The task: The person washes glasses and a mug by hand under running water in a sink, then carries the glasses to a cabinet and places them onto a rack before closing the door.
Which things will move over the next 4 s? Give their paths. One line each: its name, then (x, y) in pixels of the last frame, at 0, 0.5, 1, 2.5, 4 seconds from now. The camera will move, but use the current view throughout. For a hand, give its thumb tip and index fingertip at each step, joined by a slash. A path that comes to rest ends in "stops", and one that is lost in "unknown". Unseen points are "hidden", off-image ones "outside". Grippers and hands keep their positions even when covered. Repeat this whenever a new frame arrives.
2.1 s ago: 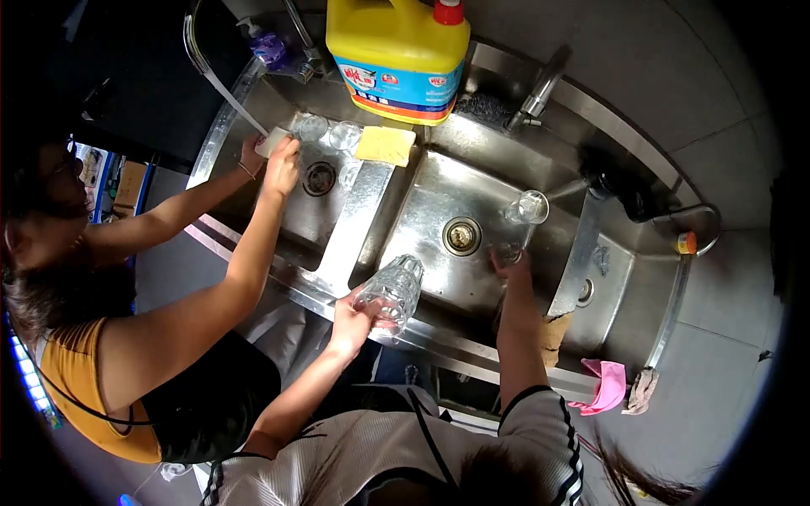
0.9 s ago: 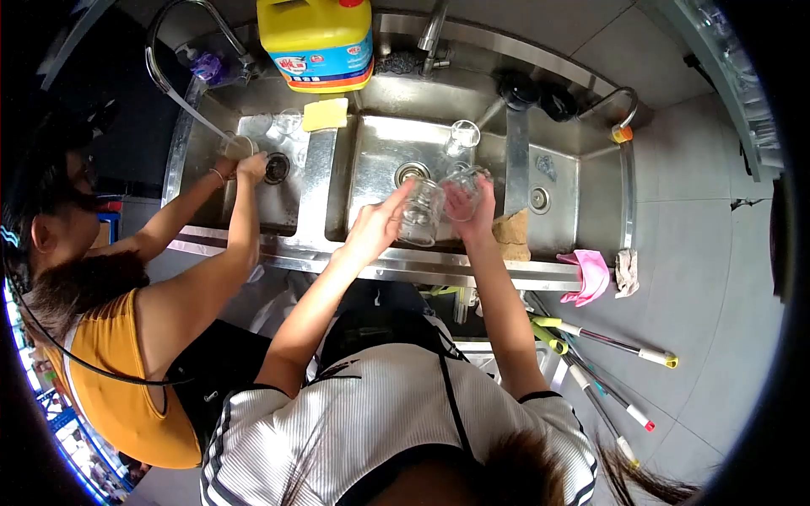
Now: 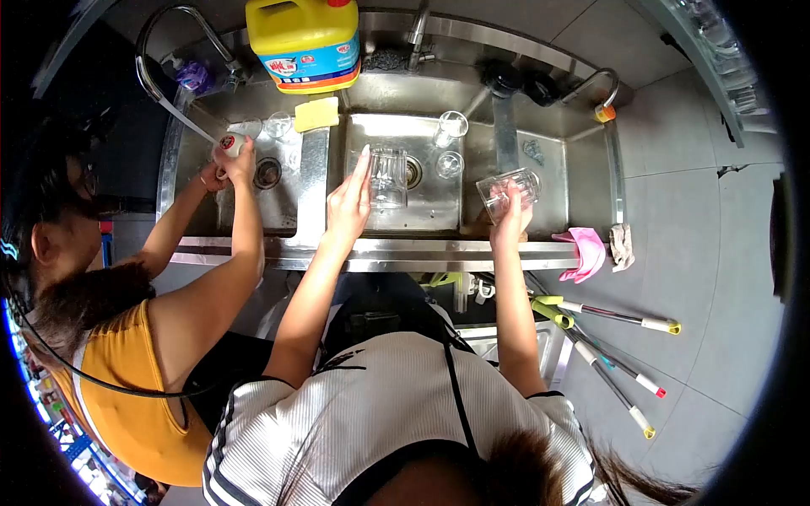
clear faceted glass tumbler: (509, 194) (459, 218) (442, 207) (441, 167) (428, 76)
clear faceted glass tumbler: (386, 178) (372, 200) (367, 209) (378, 201) (373, 199)
left hand: (366, 179)/(365, 150) (371, 206)/(375, 197) (363, 207)/(365, 204) (367, 199)/(374, 194) (363, 195)/(362, 185)
right hand: (511, 185)/(520, 181) (474, 198)/(451, 210) (440, 186)/(438, 202) (451, 158)/(446, 164) (429, 66)/(436, 66)

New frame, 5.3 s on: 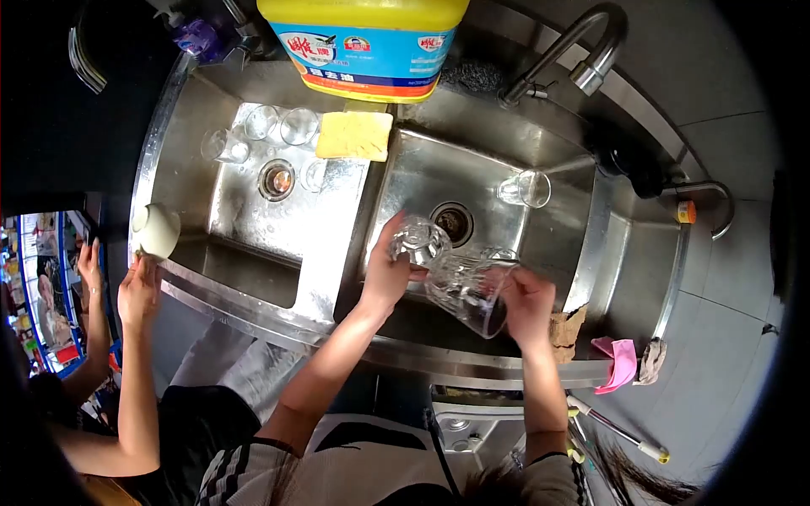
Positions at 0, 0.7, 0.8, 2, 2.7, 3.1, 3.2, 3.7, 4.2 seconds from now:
clear faceted glass tumbler: (471, 288) (466, 288) (462, 288) (451, 282) (438, 289) (447, 298) (447, 299) (448, 304) (440, 289)
clear faceted glass tumbler: (419, 244) (439, 257) (440, 251) (429, 248) (405, 246) (410, 243) (403, 241) (416, 249) (414, 247)
left hand: (408, 256)/(403, 214) (417, 251)/(430, 221) (419, 247)/(425, 220) (425, 257)/(451, 246) (420, 270)/(426, 241) (404, 255)/(436, 243) (387, 245)/(431, 241) (430, 278)/(432, 243) (421, 268)/(437, 246)
right hand: (502, 271)/(492, 273) (493, 278)/(485, 271) (491, 278)/(483, 272) (474, 278)/(481, 281) (465, 287)/(466, 264) (476, 290)/(472, 276) (478, 292)/(474, 278) (474, 293)/(469, 280) (467, 289)/(464, 280)

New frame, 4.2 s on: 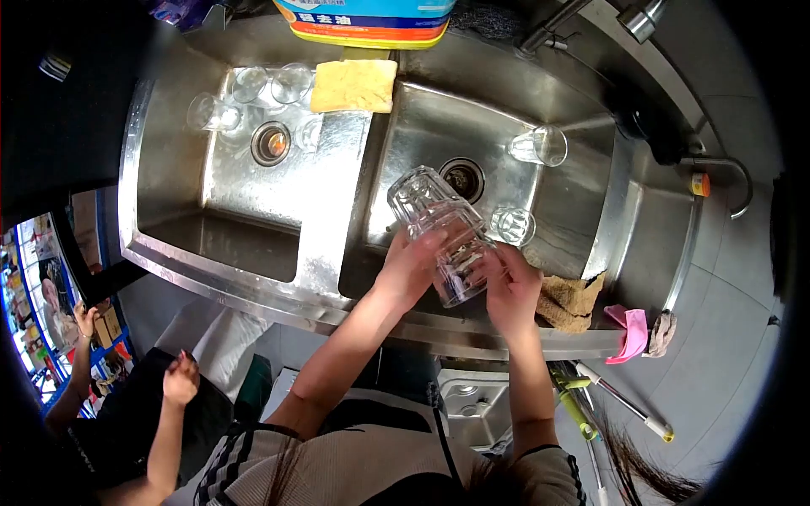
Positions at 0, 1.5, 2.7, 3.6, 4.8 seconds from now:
clear faceted glass tumbler: (458, 257) (449, 243) (495, 86) (534, 68) (498, 100)
clear faceted glass tumbler: (428, 209) (430, 212) (485, 90) (482, 94) (438, 178)
left hand: (438, 234)/(452, 207) (407, 206)/(460, 211) (463, 64)/(501, 68) (466, 68)/(497, 98) (414, 150)/(453, 183)
right hand: (488, 256)/(484, 245) (576, 38)/(570, 44) (492, 75)/(497, 42) (537, 84)/(523, 72) (502, 101)/(485, 77)

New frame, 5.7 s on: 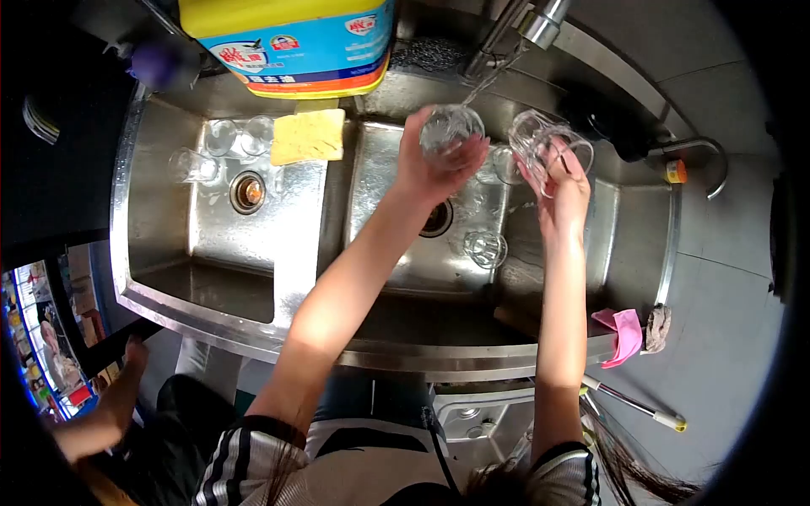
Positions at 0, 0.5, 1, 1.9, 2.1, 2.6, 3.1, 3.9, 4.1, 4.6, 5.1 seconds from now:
clear faceted glass tumbler: (548, 148) (572, 191) (534, 197) (536, 229) (522, 227) (451, 260) (423, 247) (402, 270) (402, 264) (473, 290) (510, 316)
clear faceted glass tumbler: (452, 137) (496, 110) (420, 124) (414, 210) (403, 190) (421, 224) (407, 221) (386, 240) (373, 233) (473, 269) (529, 297)
left hand: (425, 110)/(463, 131) (509, 91)/(494, 101) (457, 141)/(402, 94) (452, 227)/(384, 195) (443, 212)/(367, 161) (403, 204)/(431, 208) (386, 214)/(431, 215) (364, 237)/(409, 238) (361, 233)/(403, 232) (512, 326)/(447, 247) (540, 380)/(520, 314)
right hand: (553, 156)/(548, 140) (579, 194)/(578, 179) (540, 196)/(538, 181) (557, 241)/(564, 213) (546, 228)/(549, 209) (468, 244)/(474, 240) (477, 211)/(494, 172) (511, 45)/(510, 51) (504, 118)/(509, 113) (513, 275)/(478, 258) (517, 266)/(483, 249)

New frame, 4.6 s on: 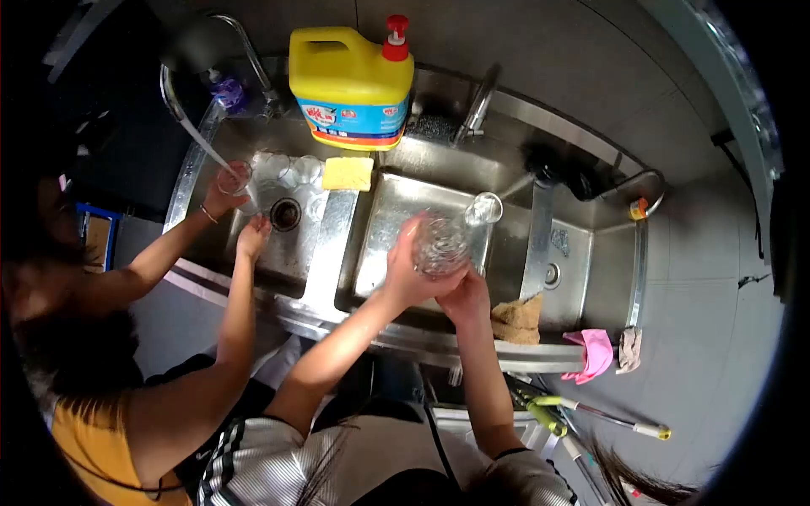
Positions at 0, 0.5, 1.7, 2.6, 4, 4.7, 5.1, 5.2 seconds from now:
clear faceted glass tumbler: (440, 253) (462, 268) (495, 271) (530, 307) (326, 468) outside outside (171, 499)
clear faceted glass tumbler: (440, 240) (472, 256) (508, 248) (566, 287) (312, 451) outside (169, 502) (157, 491)
left hand: (461, 270)/(423, 215) (479, 299)/(453, 238) (509, 291)/(500, 247) (489, 279)/(489, 287) (244, 499)/(243, 491) outside outside/(169, 498) (163, 501)/(162, 491)
right hand: (468, 254)/(447, 244) (471, 249)/(450, 239) (465, 299)/(500, 251) (538, 309)/(541, 286) (342, 494)/(313, 441) outside (167, 500)/outside (156, 488)/(170, 500)

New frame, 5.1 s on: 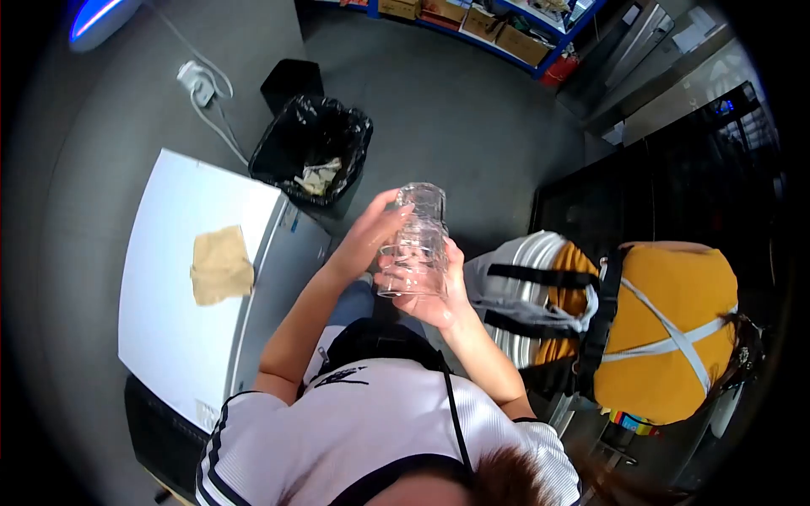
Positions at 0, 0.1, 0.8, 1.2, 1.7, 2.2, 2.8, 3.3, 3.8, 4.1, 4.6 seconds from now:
clear faceted glass tumbler: (413, 262) (430, 224) (587, 151) (614, 169) (632, 185) (648, 218) (660, 234) (668, 239) (665, 205) (669, 185) (676, 180)
clear faceted glass tumbler: (419, 213) (440, 183) (601, 147) (629, 174) (645, 201) (661, 227) (673, 245) (683, 248) (679, 217) (682, 191) (687, 182)
black glass cabinet door: (671, 171) (671, 171) (671, 171) (671, 171) (671, 171) (724, 167) (729, 164) (724, 146) (703, 121) (659, 51) (659, 59)
left hand: (402, 210)/(408, 196) (404, 177)/(411, 171) (435, 28)/(432, 37) (559, 64)/(556, 64) (665, 187)/(673, 191) (701, 250)/(707, 247) (707, 251)/(707, 246) (697, 217)/(693, 211) (652, 129)/(654, 125) (626, 82)/(626, 76) (647, 84)/(644, 75)
right hand: (454, 237)/(394, 243) (473, 207)/(413, 207) (607, 164)/(587, 140) (630, 182)/(613, 162) (645, 198)/(632, 188) (659, 225)/(646, 216) (673, 244)/(662, 235) (679, 254)/(671, 237) (676, 216)/(665, 204) (682, 194)/(669, 182) (684, 184)/(672, 176)

